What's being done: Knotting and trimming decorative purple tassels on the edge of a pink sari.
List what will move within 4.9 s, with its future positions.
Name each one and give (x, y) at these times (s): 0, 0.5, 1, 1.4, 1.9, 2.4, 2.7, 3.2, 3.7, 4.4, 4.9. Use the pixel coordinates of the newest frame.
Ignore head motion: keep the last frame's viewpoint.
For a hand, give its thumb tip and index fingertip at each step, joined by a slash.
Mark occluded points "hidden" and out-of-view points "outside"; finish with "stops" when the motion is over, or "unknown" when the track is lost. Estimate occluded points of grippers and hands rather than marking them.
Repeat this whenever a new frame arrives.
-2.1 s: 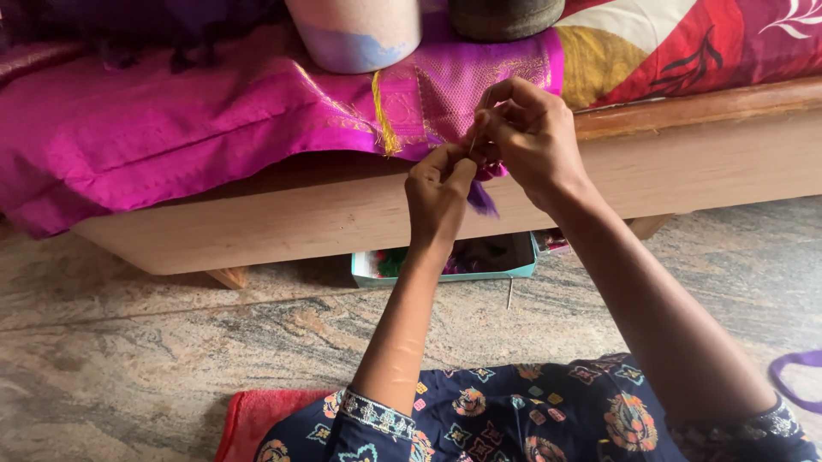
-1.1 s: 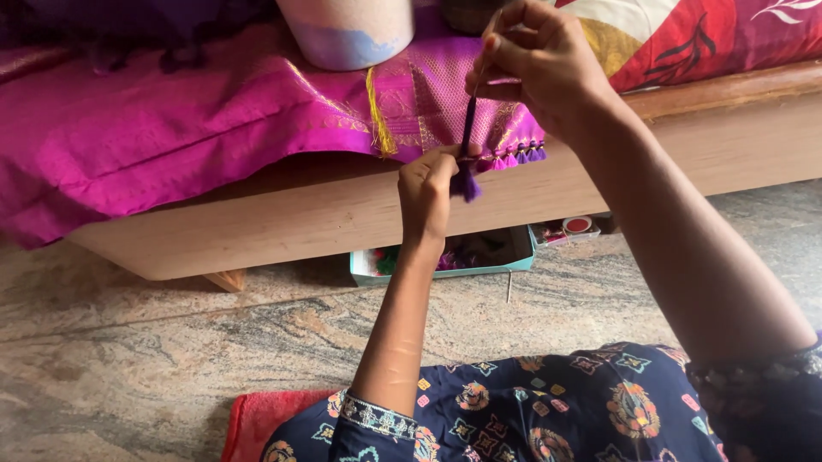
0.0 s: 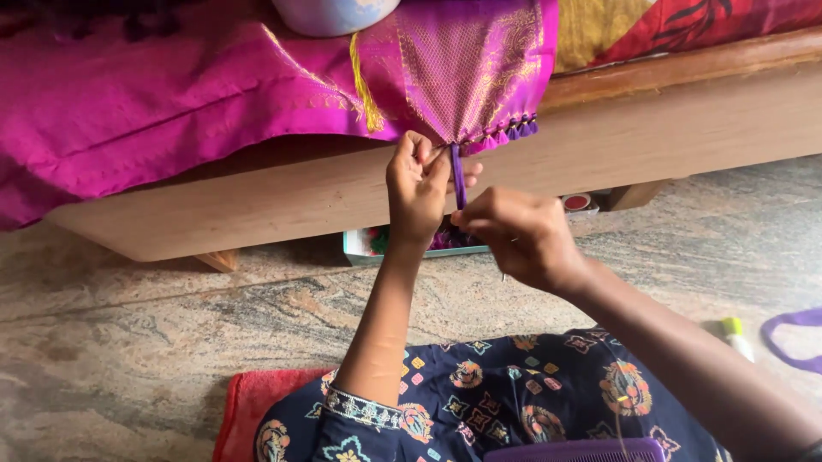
purple thread bundle: (459, 177) (454, 168) (452, 159) (448, 178) (449, 172) (449, 167) (456, 148) (454, 156) (453, 165) (458, 166) (457, 170)
purple comb: (574, 452) (574, 452) (574, 452) (574, 452) (574, 452) (574, 452) (574, 452) (557, 453) (627, 130) (591, 197) (615, 179)
pink sari with gold border: (276, 85) (275, 85) (272, 83) (269, 78) (272, 72) (284, 77) (289, 69) (293, 69) (280, 70) (274, 73) (271, 73)
left hand: (445, 148)/(430, 156) (451, 165)/(435, 173) (437, 163)/(435, 146) (452, 144)/(459, 148) (450, 169)/(446, 164) (451, 139)/(458, 142) (450, 126)/(455, 127) (447, 128)/(452, 130) (446, 135)/(448, 141) (457, 138)/(459, 153) (454, 140)/(461, 150)
right hand: (476, 220)/(465, 214) (478, 143)/(463, 157) (448, 162)/(444, 163) (452, 164)/(444, 157) (441, 148)/(433, 153) (460, 189)/(456, 178) (553, 430)/(564, 407) (511, 456)/(506, 417) (498, 185)/(478, 165) (516, 158)/(503, 160) (500, 174)/(480, 172)

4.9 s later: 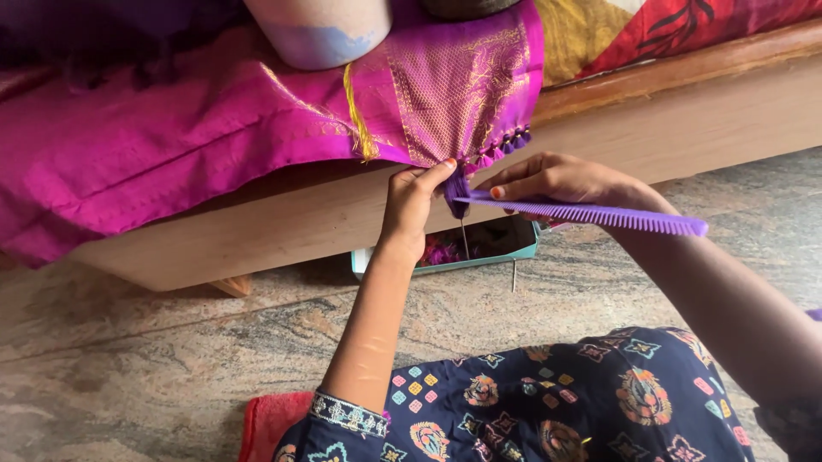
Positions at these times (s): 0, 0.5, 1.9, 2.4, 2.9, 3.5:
purple comb: (584, 214) (516, 437) (482, 453) stops
right hand: (499, 194)/(480, 192) (516, 399)/(507, 401) (464, 195)/(453, 188) unknown

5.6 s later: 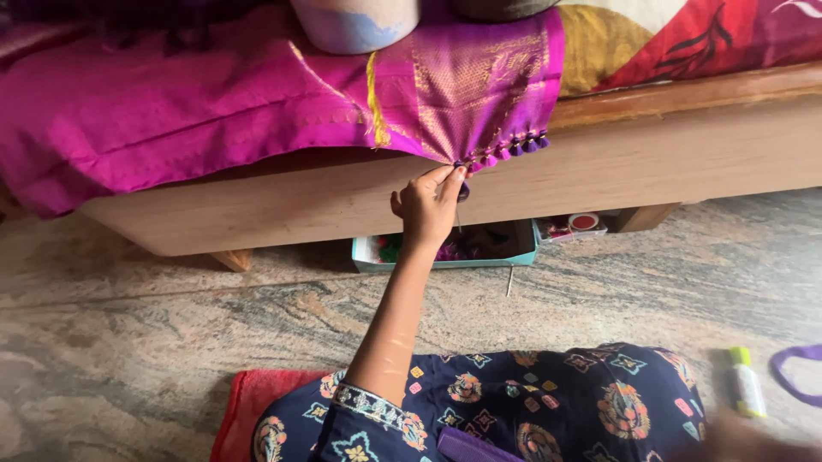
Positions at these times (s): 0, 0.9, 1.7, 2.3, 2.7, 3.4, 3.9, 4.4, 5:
purple thread bundle: (464, 190) (462, 195) (451, 206) (470, 201) (463, 195) (471, 200) (468, 195) (468, 196) (465, 178)
short gold thread: hidden (461, 171) (438, 180) (451, 179) (450, 173) (462, 174) (462, 169) (464, 167) (472, 163)
pink sari with gold border: (285, 98) (282, 98) (276, 117) (284, 109) (293, 108) (298, 106) (296, 102) stops
left hand: (464, 169)/(466, 176) (467, 171)/(479, 177) (458, 190)/(456, 188) (459, 184)/(466, 182) (460, 187)/(464, 187) (461, 184)/(466, 183) (463, 188)/(471, 189) (462, 184)/(462, 181) (468, 181)/(469, 181)

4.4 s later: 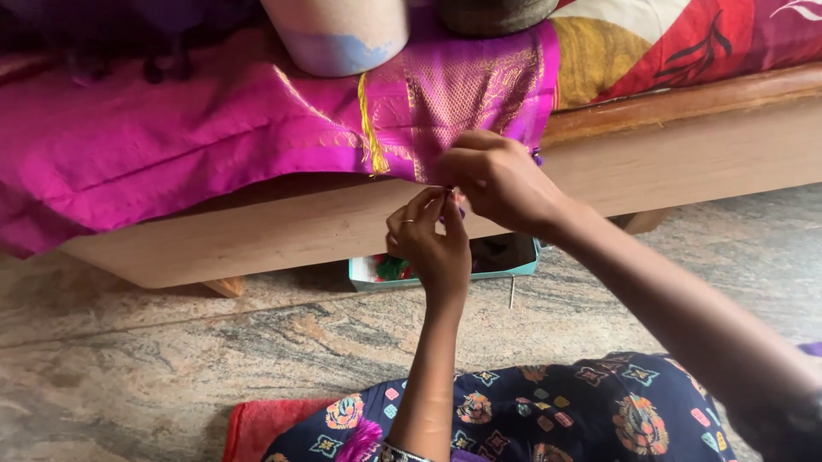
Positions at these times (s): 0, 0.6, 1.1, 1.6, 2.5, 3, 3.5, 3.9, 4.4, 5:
purple thread bundle: (459, 210) (455, 192) (468, 205) (470, 205) (459, 208) (456, 201) (452, 194) (460, 199) (464, 189) (464, 189)
short gold thread: (452, 189) (457, 185) (469, 187) (467, 185) (463, 181) (458, 180) (450, 176) (462, 168) (444, 164) (446, 167)
left hand: (452, 198)/(452, 195) (458, 196)/(459, 195) (462, 189)/(466, 195) (460, 189)/(464, 188) (457, 182)/(461, 177) (452, 175)/(448, 175) (436, 169)/(433, 172) (455, 167)/(458, 169) (438, 165)/(435, 165) (438, 163)/(438, 159)
right hand: (445, 184)/(441, 186) (480, 192)/(470, 180) (480, 188)/(479, 182) (476, 182)/(471, 183) (468, 185)/(468, 182) (466, 184)/(465, 174) (470, 179)/(475, 179) (471, 174)/(472, 173) (461, 166)/(456, 153) (454, 177)/(456, 160)

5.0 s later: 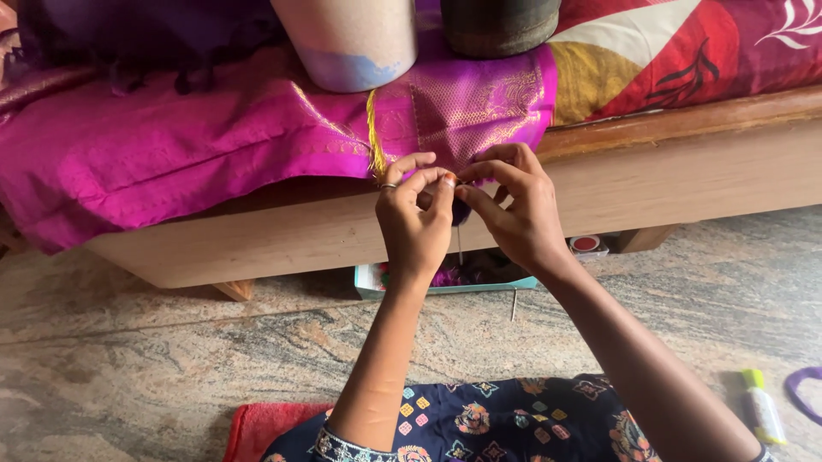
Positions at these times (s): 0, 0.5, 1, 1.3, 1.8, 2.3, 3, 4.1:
purple thread bundle: (460, 209) (460, 209) (460, 209) (460, 209) (460, 209) (460, 209) (482, 195) (465, 202)
short gold thread: (456, 181) (462, 169) (477, 163) (474, 172) (463, 185) (465, 185) (465, 197) (438, 181)
left hand: (448, 177)/(448, 173) (435, 157)/(450, 161) (463, 154)/(473, 187) (463, 152)/(460, 182) (425, 199)/(415, 229) (443, 191)/(449, 180) (460, 193)/(460, 192) (427, 188)/(433, 189)
right hand: (464, 190)/(466, 174) (492, 161)/(493, 159) (484, 162)/(480, 163) (488, 165)/(488, 164) (496, 181)/(499, 183) (480, 202)/(484, 200) (474, 210)/(480, 206) unknown

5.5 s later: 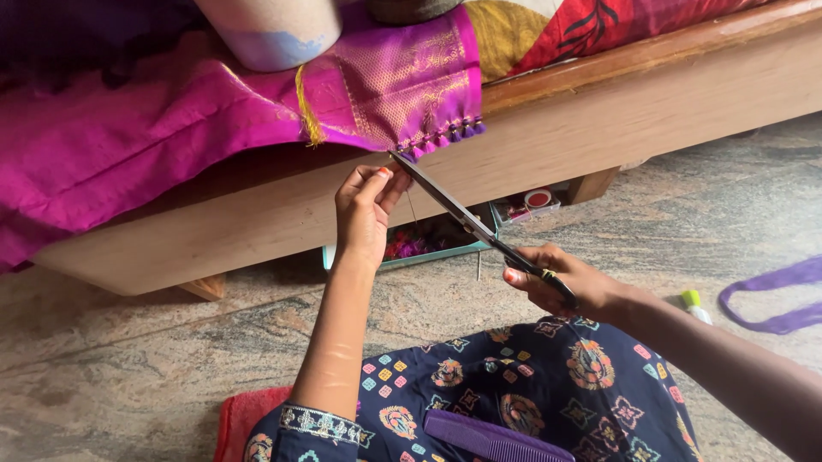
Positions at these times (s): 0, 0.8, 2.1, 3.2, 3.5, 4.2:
purple thread bundle: hidden (394, 185) (391, 188) (395, 231) (409, 245) hidden
metal needle: (412, 208) hidden hidden hidden (410, 263) (439, 300)
black-handled scissors: (495, 241) (533, 198) (513, 161) hidden hidden hidden
left hand: (383, 171)/(382, 175) (388, 162)/(404, 162) (393, 177)/(406, 178) (390, 214)/(405, 216) (403, 228)/(416, 230) (375, 226)/(372, 228)
right hand: (511, 274)/(528, 284) (554, 246)/(569, 232) (555, 200)/(562, 179) (555, 447)/(562, 446) (451, 343)/(456, 329) (449, 324)/(451, 337)

